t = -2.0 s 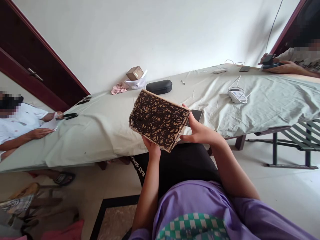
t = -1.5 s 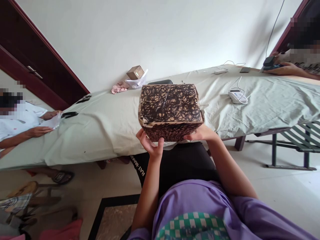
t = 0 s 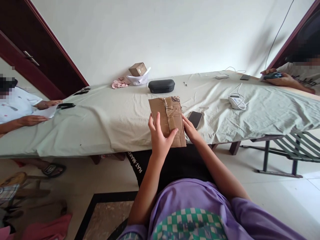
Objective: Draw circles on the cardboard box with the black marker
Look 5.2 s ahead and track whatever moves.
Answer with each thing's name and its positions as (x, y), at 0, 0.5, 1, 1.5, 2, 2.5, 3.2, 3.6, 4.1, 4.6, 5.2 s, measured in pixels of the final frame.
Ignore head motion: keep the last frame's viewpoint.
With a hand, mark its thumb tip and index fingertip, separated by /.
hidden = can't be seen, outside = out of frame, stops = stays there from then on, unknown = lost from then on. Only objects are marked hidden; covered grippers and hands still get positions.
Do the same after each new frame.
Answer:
cardboard box with black scribbles: (168, 121) (165, 115) (164, 116) stops
black marker: hidden (181, 111) (181, 111) (180, 110) (182, 115) (183, 118) (194, 104) (206, 104) (183, 110) (185, 110) (196, 105)
right hand: (181, 119)/(177, 113) (184, 121)/(181, 118) (175, 112)/(177, 111) (181, 110)/(180, 110) (180, 111)/(179, 113) (179, 113)/(180, 110) (202, 98)/(187, 103) (196, 93)/(189, 93) (173, 104)/(176, 103) (174, 106)/(177, 106) (183, 101)/(185, 105)

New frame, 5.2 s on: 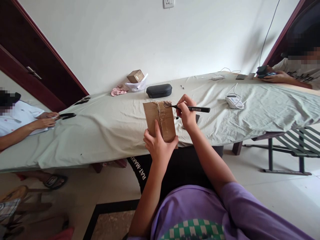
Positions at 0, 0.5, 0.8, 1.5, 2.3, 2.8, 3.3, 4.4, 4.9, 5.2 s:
black marker: (191, 108) (188, 108) (188, 108) (189, 105) (181, 112) (195, 105) (189, 117) (177, 123) stops
right hand: (178, 105)/(181, 108) (180, 101)/(181, 106) (181, 101)/(181, 106) (179, 98)/(181, 102) (169, 107)/(172, 108) (181, 98)/(185, 100) (186, 117)/(182, 115) (174, 127)/(177, 125) (177, 127)/(175, 125) (178, 126)/(175, 125)

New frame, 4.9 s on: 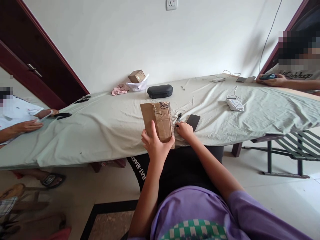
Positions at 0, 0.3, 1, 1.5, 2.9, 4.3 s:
black smartphone: (193, 122) (193, 122) (193, 122) (192, 122) (194, 110) (172, 125)
right hand: (178, 127)/(175, 125) (179, 127)/(176, 126) (182, 126)/(180, 122) (186, 125)/(198, 120) (199, 110)/(195, 107) (179, 116)/(164, 117)

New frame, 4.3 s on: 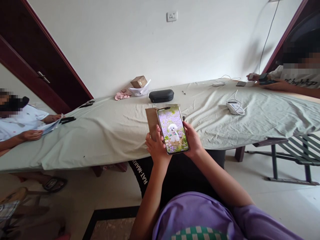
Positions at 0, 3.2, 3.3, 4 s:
cardboard box with black scribbles: (154, 123) (181, 92) (185, 92) (183, 93)
black smartphone: (173, 129) (199, 131) stops
left hand: (169, 142)/(156, 127) (164, 117)/(152, 98) (167, 117)/(153, 95) (158, 109)/(160, 100)

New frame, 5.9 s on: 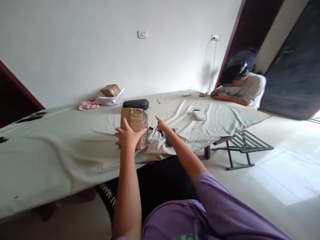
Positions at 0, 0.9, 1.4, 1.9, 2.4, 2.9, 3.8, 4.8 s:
cardboard box with black scribbles: (134, 128) (136, 125) (136, 127) (139, 141) (143, 141) (145, 141) (145, 141) (139, 141)
black marker: (160, 129) (148, 109) (151, 110) (158, 114) (159, 120) (158, 121) (162, 122) (177, 115)
left hand: (147, 128)/(124, 119) (145, 133)/(123, 129) (145, 138)/(131, 139) (124, 138)/(126, 142) (142, 130)/(126, 117) (142, 130)/(128, 117) (142, 130)/(128, 118) (135, 130)/(118, 120)
right hand: (155, 125)/(154, 123) (141, 104)/(141, 103) (146, 101)/(144, 106) (160, 100)/(147, 107) (148, 116)/(147, 121) (147, 116)/(148, 122) (152, 116)/(152, 120) (172, 112)/(170, 113)

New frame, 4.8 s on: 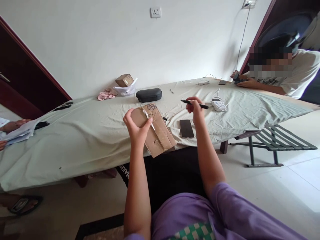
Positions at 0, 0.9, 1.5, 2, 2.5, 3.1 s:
black marker: (195, 104) (169, 120) (167, 120) (164, 115) hidden hidden
right hand: (189, 100)/(187, 102) (172, 125)/(170, 121) (171, 124)/(167, 120) (164, 116)/(164, 116) (173, 107)/(170, 115) (170, 111)/(170, 116)

